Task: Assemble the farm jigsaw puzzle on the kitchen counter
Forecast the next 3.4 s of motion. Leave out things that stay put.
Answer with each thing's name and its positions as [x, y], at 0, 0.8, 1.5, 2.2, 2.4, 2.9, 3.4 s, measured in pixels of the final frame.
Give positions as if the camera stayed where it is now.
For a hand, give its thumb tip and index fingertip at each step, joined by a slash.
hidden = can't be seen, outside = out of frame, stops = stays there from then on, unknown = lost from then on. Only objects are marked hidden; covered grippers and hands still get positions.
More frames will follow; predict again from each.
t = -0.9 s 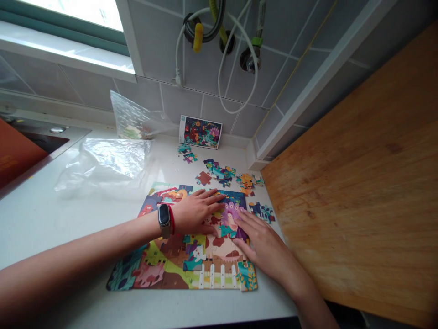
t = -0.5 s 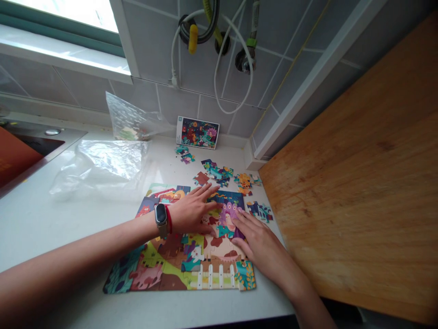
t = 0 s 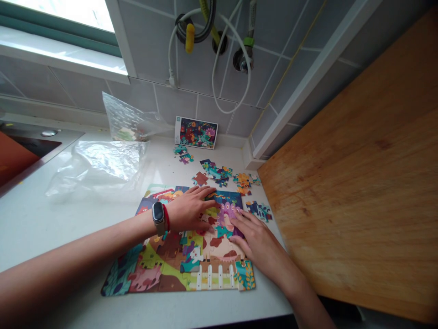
left hand: [212, 230]/[217, 207] [210, 226]/[220, 193] [211, 227]/[220, 193] [205, 200]/[216, 191] [205, 200]/[215, 189] [191, 184]/[195, 176] [139, 229]/[144, 216]
right hand: [233, 237]/[225, 219] [238, 220]/[234, 208] [237, 217]/[234, 205] [230, 236]/[234, 208] [230, 237]/[233, 207] [231, 237]/[234, 207] [232, 222]/[232, 209]

